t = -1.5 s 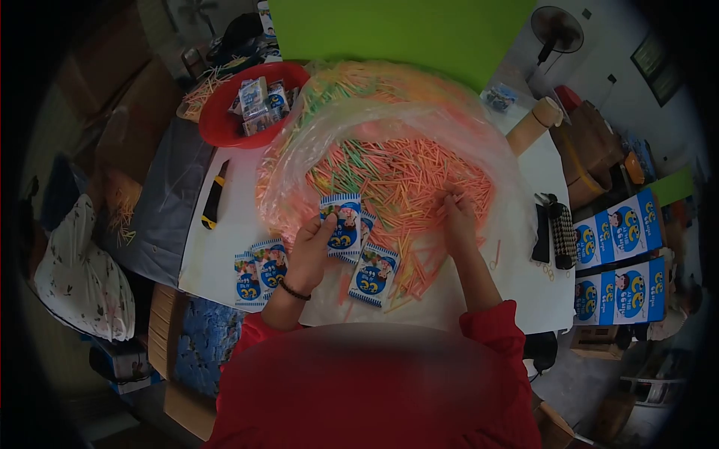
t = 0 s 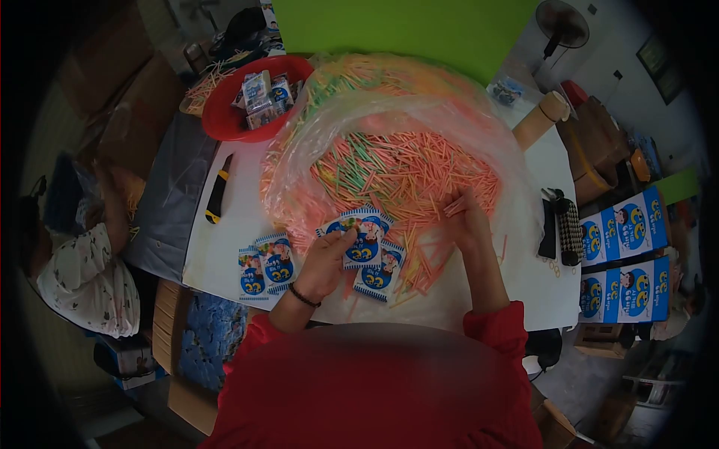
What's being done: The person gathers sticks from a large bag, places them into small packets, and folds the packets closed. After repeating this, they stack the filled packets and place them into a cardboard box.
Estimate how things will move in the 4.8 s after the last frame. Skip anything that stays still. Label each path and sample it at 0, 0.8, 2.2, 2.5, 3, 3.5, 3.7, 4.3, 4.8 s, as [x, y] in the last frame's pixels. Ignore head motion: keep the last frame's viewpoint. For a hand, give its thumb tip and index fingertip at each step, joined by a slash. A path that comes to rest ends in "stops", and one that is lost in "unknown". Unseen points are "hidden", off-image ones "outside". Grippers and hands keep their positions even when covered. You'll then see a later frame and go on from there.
blue candy packet: [359, 239] [368, 247] [273, 260] [273, 260] [273, 260] [273, 260] [273, 260] [273, 260] hidden
blue candy packet: [340, 228] [340, 228] [361, 228] [360, 230] [361, 229] [372, 236] [377, 238] [372, 237] [272, 257]
bunch of candy sticks: [455, 205] [407, 227] hidden hidden hidden hidden hidden hidden hidden
bunch of candy sticks: hidden hidden hidden hidden [433, 212] [435, 222] [416, 222] [377, 234] hidden
left hand: [353, 229]/[367, 230] [377, 259]/[383, 250] [359, 233]/[350, 216] [353, 229]/[348, 218] [354, 225]/[363, 219] [366, 242]/[372, 232] [372, 244]/[378, 235] [370, 244]/[378, 224] [273, 262]/[263, 242]
right hand: [465, 189]/[456, 185] [406, 225]/[393, 221] [439, 221]/[429, 199] [440, 229]/[432, 213] [427, 217]/[424, 207] [450, 209]/[436, 208] [421, 215]/[410, 215] [374, 247]/[370, 207] [494, 209]/[494, 198]

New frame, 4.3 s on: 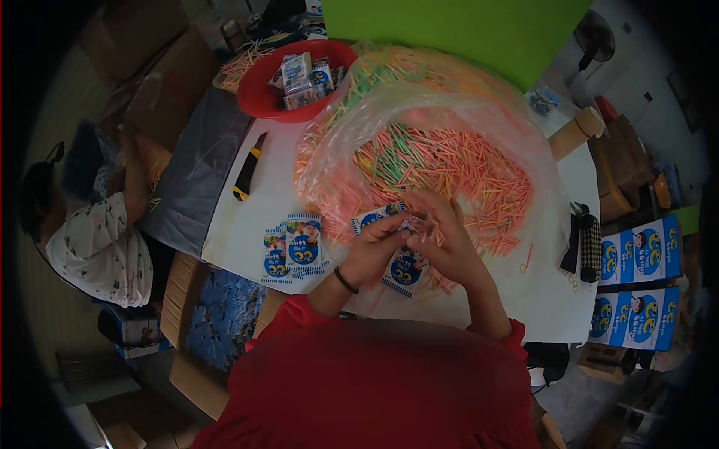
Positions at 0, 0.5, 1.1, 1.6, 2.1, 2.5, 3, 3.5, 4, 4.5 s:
blue candy packet: [412, 228] [304, 239] [302, 248] [302, 248] [302, 248] [302, 248] [302, 248] [302, 248] [302, 248] hidden
blue candy packet: [376, 218] [376, 218] [391, 229] [396, 223] [391, 217] [392, 226] [408, 244] [416, 240] [413, 260] [316, 245]
bunch of candy sticks: hidden hidden hidden [475, 208] [486, 208] [476, 221] [450, 233] [430, 250] hidden hidden
left hand: [408, 236]/[417, 216] [303, 244]/[295, 223] [383, 222]/[377, 207] [391, 228]/[394, 209] [382, 202]/[384, 179] [387, 220]/[397, 214] [410, 255]/[417, 247] [413, 251]/[422, 233] [420, 264]/[429, 251] [327, 254]/[316, 225]
right hand: [414, 239]/[414, 198] [528, 215]/[530, 204] [499, 212]/[496, 203] [469, 205]/[467, 199] [489, 199]/[480, 196] [487, 210]/[477, 207] [447, 229]/[432, 236] [427, 238]/[414, 226] [444, 215]/[419, 210] [531, 213]/[521, 215]

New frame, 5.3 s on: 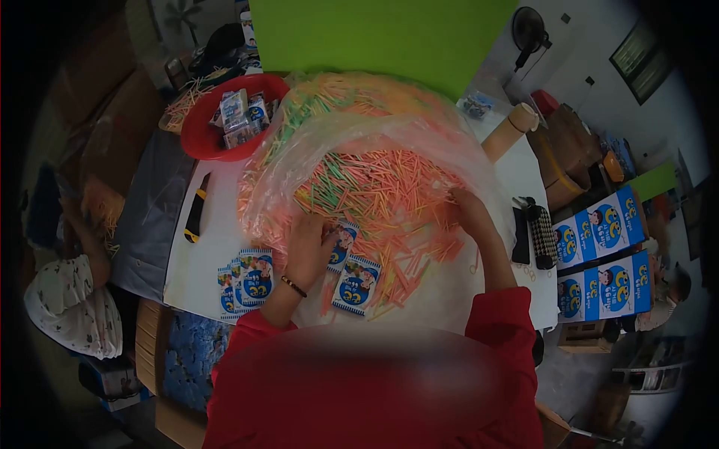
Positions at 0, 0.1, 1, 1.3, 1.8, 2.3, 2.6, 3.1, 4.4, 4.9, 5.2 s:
blue candy packet: [340, 242] [339, 244] [337, 247] [332, 254] [332, 256] [336, 252] [343, 255] [357, 258] [340, 254] [341, 241] [346, 244]
bunch of candy sticks: hidden [454, 197] [427, 220] [407, 224] [416, 219] [418, 221] [407, 229] [399, 237] hidden hidden hidden
left hand: [334, 236]/[325, 226] [333, 237]/[325, 231] [328, 236]/[341, 234] [321, 241]/[333, 237] [326, 246]/[337, 240] [328, 239]/[342, 240] [338, 252]/[347, 247] [353, 265]/[361, 261] [350, 259]/[349, 246] [349, 247]/[343, 230] [346, 247]/[345, 224]
right hand: [451, 209]/[450, 203] [445, 208]/[443, 205] [428, 211]/[421, 213] [395, 247]/[402, 231] [408, 222]/[405, 218] [420, 212]/[413, 209] [400, 234]/[397, 233] [399, 232]/[389, 238] [415, 212]/[409, 210] [390, 226]/[395, 223] [375, 248]/[374, 230]

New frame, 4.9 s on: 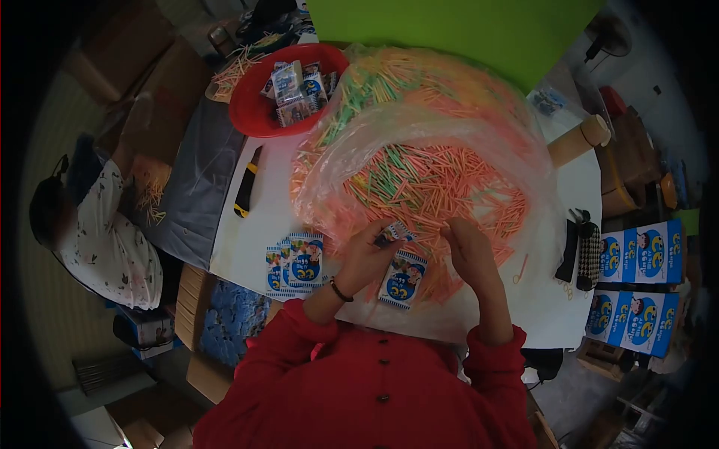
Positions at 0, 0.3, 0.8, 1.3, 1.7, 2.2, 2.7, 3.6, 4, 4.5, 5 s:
blue candy packet: [393, 235] [397, 240] [396, 238] [398, 247] [390, 261] [320, 260] stops
blue candy packet: [402, 281] [402, 281] [402, 281] [402, 281] [402, 281] [402, 281] [400, 277] [388, 269] [387, 271] [390, 254] [389, 241]
bunch of candy sticks: hidden hidden hidden hidden hidden hidden hidden [455, 282] [446, 273] [471, 226] [483, 213]
left hand: [400, 244]/[396, 225] [397, 244]/[400, 222] [410, 244]/[411, 225] [409, 258]/[409, 230] [399, 266]/[408, 251] [327, 265]/[311, 241] [398, 281]/[381, 272] [391, 266]/[391, 251] [384, 264]/[378, 254] [384, 244]/[388, 232] [384, 235]/[398, 235]
right hand: [444, 231]/[449, 228] [425, 251]/[428, 234] [417, 264]/[424, 198] [424, 251]/[425, 246] [420, 267]/[427, 246] [514, 258]/[514, 247] [500, 267]/[494, 252] [463, 280]/[463, 271] [461, 282]/[449, 272] [462, 225]/[461, 215] [489, 213]/[478, 213]

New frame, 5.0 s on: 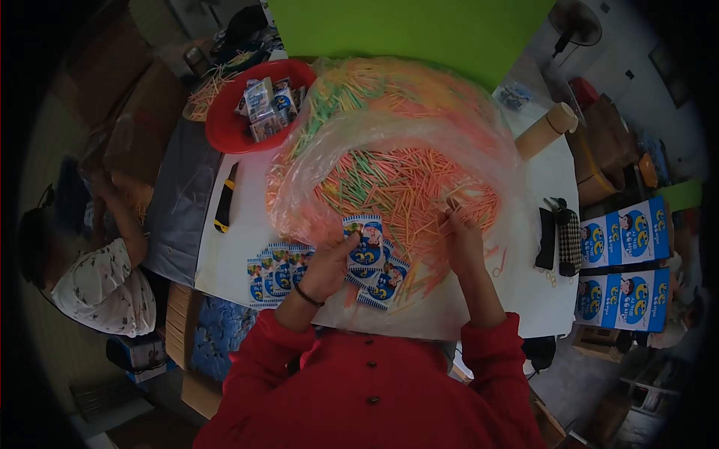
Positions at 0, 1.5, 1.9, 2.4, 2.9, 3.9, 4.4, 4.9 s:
blue candy packet: [363, 242] [343, 266] [305, 261] [296, 268] stops
blue candy packet: hidden [367, 255] [367, 255] [368, 254] [362, 254] [349, 238] [332, 232] [369, 253]
bunch of candy sticks: hidden hidden hidden hidden [453, 206] [477, 184] [461, 199] [422, 233]
left hand: [355, 236]/[369, 235] [360, 278]/[357, 261] [316, 256]/[306, 239] [372, 264]/[356, 244] [359, 257]/[356, 238] [343, 240]/[351, 236] [338, 236]/[340, 215] [373, 257]/[377, 251]
right hand: [458, 207]/[447, 208] [461, 227]/[450, 222] [486, 201]/[479, 188] [491, 181]/[484, 172] [454, 199]/[450, 195] [470, 185]/[465, 177] [465, 192]/[459, 185] [428, 225]/[418, 224]

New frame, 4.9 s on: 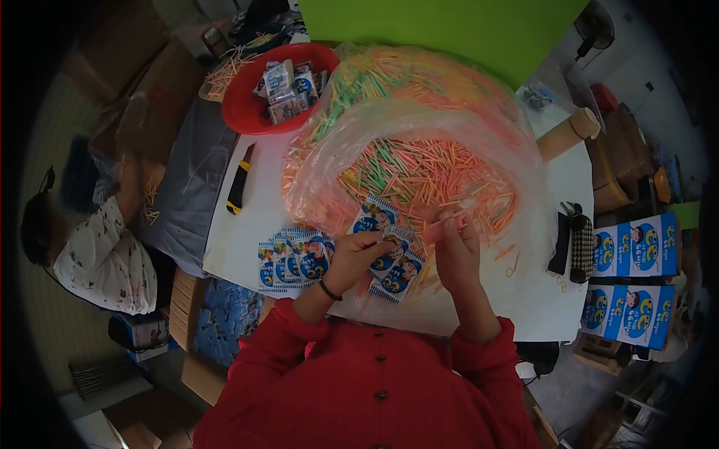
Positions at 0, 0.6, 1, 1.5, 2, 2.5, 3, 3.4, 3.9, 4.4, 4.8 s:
blue candy packet: [388, 244] [386, 246] [334, 261] [309, 258] stops
blue candy packet: [373, 220] [373, 220] [373, 220] [373, 220] [371, 224] [360, 222] [374, 235] [382, 240] [377, 242] stops
bunch of candy sticks: [444, 227] [393, 242] hidden hidden hidden hidden hidden hidden hidden hidden hidden
bunch of candy sticks: hidden hidden hidden hidden [513, 208] [498, 213] [457, 222] [424, 225] [453, 216] [456, 214] [413, 230]
left hand: [389, 247]/[394, 242] [389, 254]/[397, 242] [347, 271]/[337, 248] [364, 247]/[352, 220] [363, 230]/[357, 208] [366, 233]/[367, 218] [374, 240]/[382, 239] [385, 255]/[392, 244] stops
right hand: [450, 219]/[441, 217] [394, 265]/[388, 231] [476, 250]/[476, 229] [505, 224]/[497, 213] [514, 212]/[509, 206] [506, 207]/[499, 202] [462, 219]/[451, 211] [426, 221]/[417, 220] [436, 217]/[433, 213] [450, 216]/[439, 215] [398, 243]/[393, 243]

